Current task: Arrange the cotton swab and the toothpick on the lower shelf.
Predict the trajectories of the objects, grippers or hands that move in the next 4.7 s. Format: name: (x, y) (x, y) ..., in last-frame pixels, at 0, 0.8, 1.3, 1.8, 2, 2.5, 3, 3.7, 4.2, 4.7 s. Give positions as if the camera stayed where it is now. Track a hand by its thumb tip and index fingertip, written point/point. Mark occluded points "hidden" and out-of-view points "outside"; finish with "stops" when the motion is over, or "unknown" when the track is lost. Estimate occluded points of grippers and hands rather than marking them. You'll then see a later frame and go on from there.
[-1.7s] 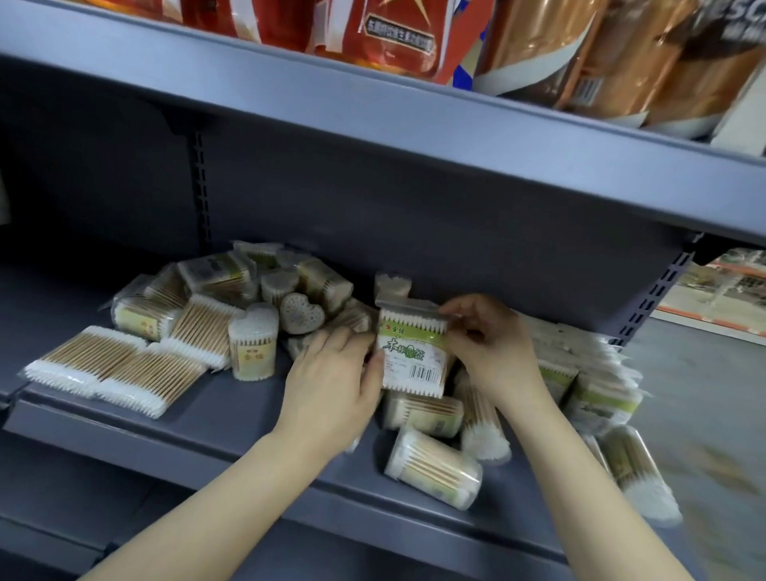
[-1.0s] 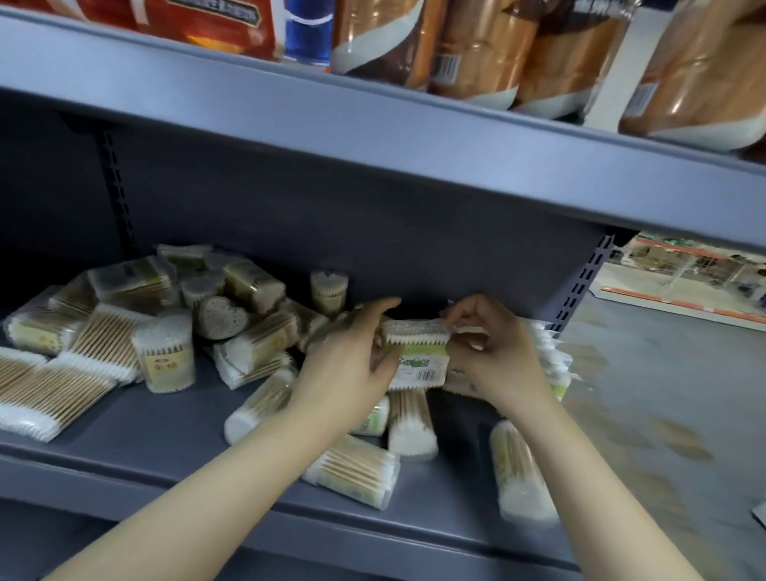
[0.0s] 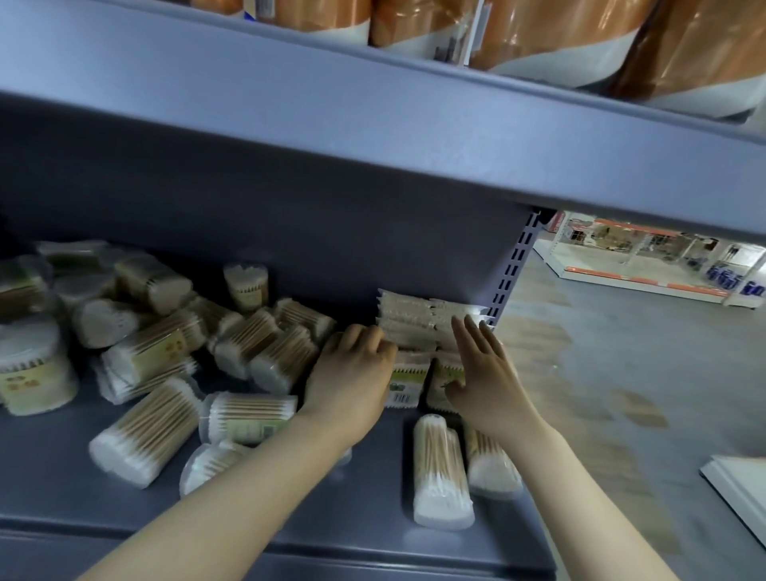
green-label cotton swab bag: (17, 281) (17, 281) (17, 281) (17, 281) (17, 281) (17, 281) (17, 281) (17, 281) (17, 281) outside
left hand: (368, 413)/(377, 381) (367, 412)/(393, 380) (353, 382)/(371, 341) (229, 367)/(240, 370) (185, 380)/(194, 382) (103, 389)/(125, 391) outside outside/(9, 344) outside outside
right hand: (452, 370)/(456, 302) (444, 378)/(448, 316) (440, 366)/(423, 312) (346, 351)/(329, 332) (325, 357)/(305, 339) (247, 351)/(228, 345) (127, 330)/(117, 312) (127, 340)/(122, 339) (41, 274)/(47, 262) outside/(9, 254)

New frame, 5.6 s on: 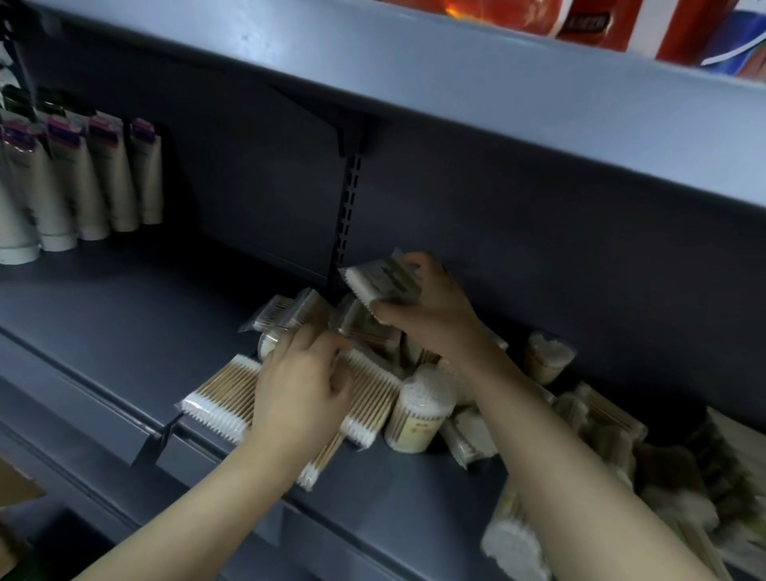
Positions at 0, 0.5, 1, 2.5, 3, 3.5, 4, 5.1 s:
green-label cotton swab bag: (384, 281) (483, 363) (608, 469) (751, 521) (734, 429) (708, 405) (674, 417) (682, 421)
left hand: (340, 363)/(348, 350) (424, 371)/(421, 377) (560, 449)/(551, 427) (724, 491)/(723, 430) (723, 406)/(706, 385) (686, 378)/(689, 396) (668, 388)/(668, 365) (674, 409)/(671, 391)
right hand: (370, 304)/(396, 254) (475, 408)/(504, 300) (605, 534)/(620, 394) outside outside outside/(745, 409) outside/(733, 432) outside/(733, 418)

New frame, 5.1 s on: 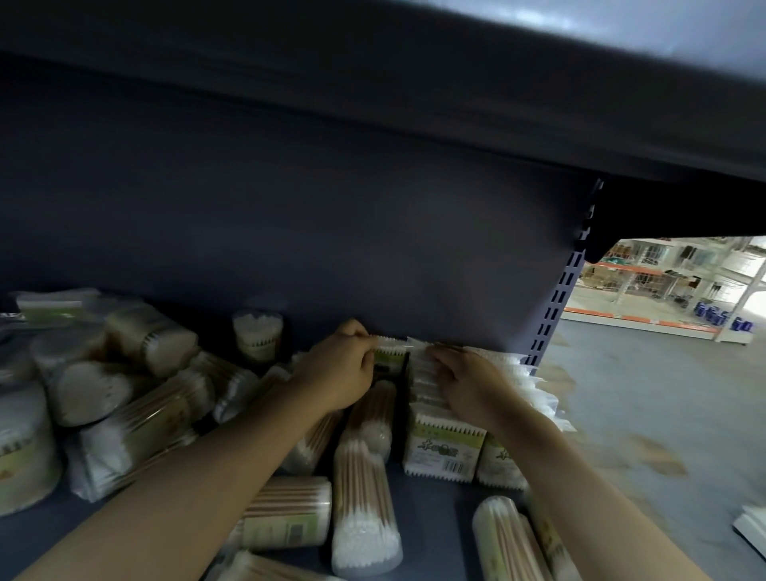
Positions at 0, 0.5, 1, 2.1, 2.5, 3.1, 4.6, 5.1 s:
left hand: (373, 348)/(380, 333) (379, 352)/(395, 329) (344, 344)/(352, 319) (39, 449)/(64, 451) outside outside outside outside
right hand: (441, 361)/(424, 340) (440, 360)/(422, 339) (439, 343)/(422, 322) (192, 366)/(169, 360) (148, 383)/(124, 373) outside outside outside

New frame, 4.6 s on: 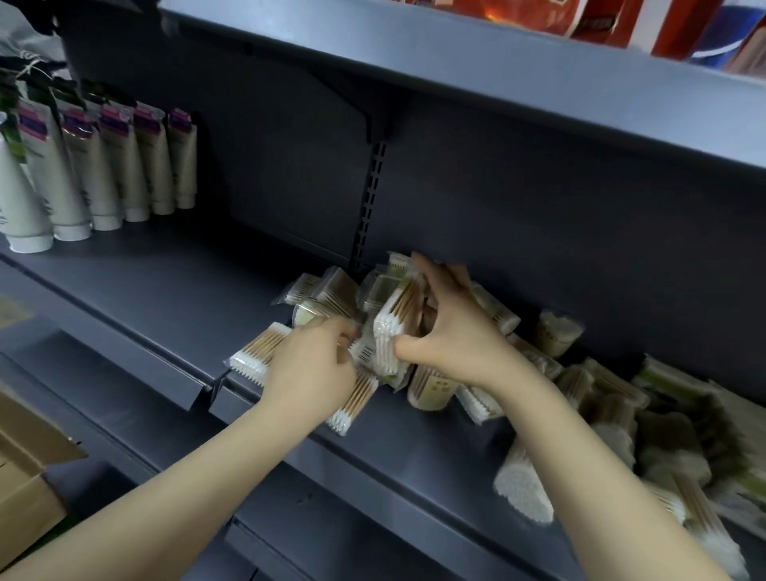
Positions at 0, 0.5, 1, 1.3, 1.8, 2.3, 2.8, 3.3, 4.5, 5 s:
green-label cotton swab bag: (397, 323) (487, 395) (546, 426) (576, 438) (636, 450) (701, 461) (720, 469) (723, 450) (685, 380) (690, 397)
left hand: (331, 345)/(357, 326) (430, 362)/(444, 357) (505, 405)/(501, 382) (519, 410)/(524, 381) (588, 426)/(594, 374) (654, 435)/(662, 382) (683, 443)/(678, 379) (723, 429)/(719, 390) (670, 370)/(672, 356) (683, 378)/(694, 362)
right hand: (387, 340)/(407, 246) (488, 442)/(488, 328) (580, 492)/(587, 377) (633, 494)/(629, 397) (707, 487)/(665, 395) (759, 466)/outside outside/(765, 414) outside (755, 429)/(732, 411) (735, 419)/(725, 390)

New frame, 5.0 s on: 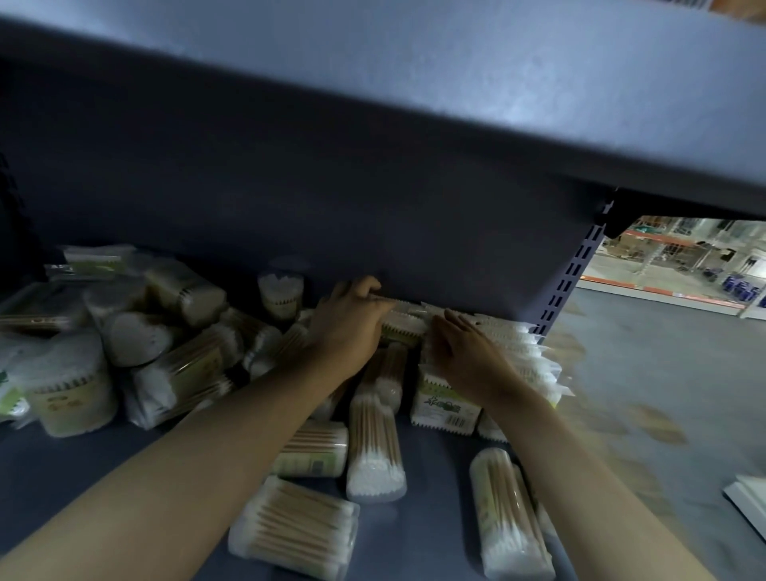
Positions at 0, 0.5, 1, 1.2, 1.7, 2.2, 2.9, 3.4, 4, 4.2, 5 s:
heart-shaped cotton swab tub: (376, 448) (376, 448) (376, 448) (376, 448) (376, 448) (376, 448) (375, 442) (383, 446) (402, 511) (418, 528) (458, 554)
clear tub of wooden swabs: (385, 373) (385, 373) (385, 373) (385, 373) (385, 373) (385, 373) (374, 378) (383, 374) (375, 420) (383, 431) (405, 453)
left hand: (380, 308)/(396, 290) (400, 326)/(405, 309) (407, 326)/(409, 310) (393, 318)/(395, 298) (323, 342)/(335, 326) (310, 472)/(345, 414) (289, 470)/(321, 444) (265, 463)/(291, 448) (286, 451)/(285, 452) (289, 447)/(280, 454) (295, 436)/(281, 436)
right hand: (428, 333)/(430, 308) (428, 333)/(427, 309) (429, 336)/(427, 319) (439, 341)/(428, 319) (430, 357)/(408, 323) (412, 393)/(387, 357) (366, 390)/(359, 360) (368, 400)/(367, 393) (371, 465)/(364, 431) (383, 483)/(369, 436) (421, 505)/(405, 463)

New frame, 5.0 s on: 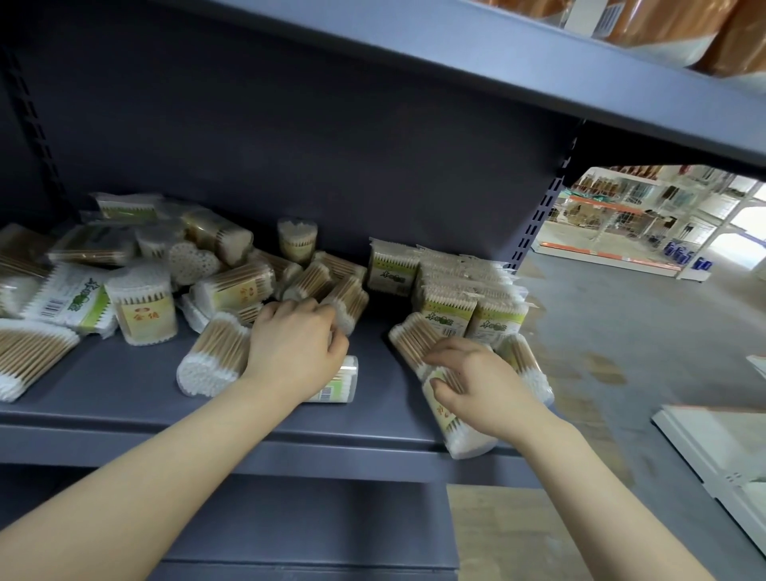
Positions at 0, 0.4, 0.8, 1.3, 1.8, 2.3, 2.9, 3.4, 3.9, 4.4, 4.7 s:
heart-shaped cotton swab tub: (455, 414) (454, 415) (449, 416) (444, 408) (445, 390) (513, 349) (498, 341) (510, 344) (513, 348) (505, 353) (498, 347)
clear tub of wooden swabs: (418, 344) (419, 343) (417, 343) (417, 343) (417, 343) (435, 357) (450, 360) (448, 359) (447, 360) (440, 360) (436, 359)
left hand: (334, 334)/(320, 339) (373, 312)/(371, 306) (367, 318)/(371, 310) (361, 321)/(367, 311) (361, 315)/(367, 303) (423, 342)/(443, 318) (456, 375)/(457, 322) (455, 369)/(449, 314) (431, 343)/(431, 308) (437, 353)/(438, 322) (433, 352)/(439, 319)
right hand: (431, 376)/(416, 354) (424, 376)/(425, 325) (419, 388)/(432, 324) (417, 402)/(414, 348) (423, 377)/(421, 321) (494, 327)/(500, 298) (490, 307)/(489, 291) (501, 321)/(494, 296) (503, 318)/(508, 299) (494, 327)/(502, 312) (489, 324)/(497, 308)

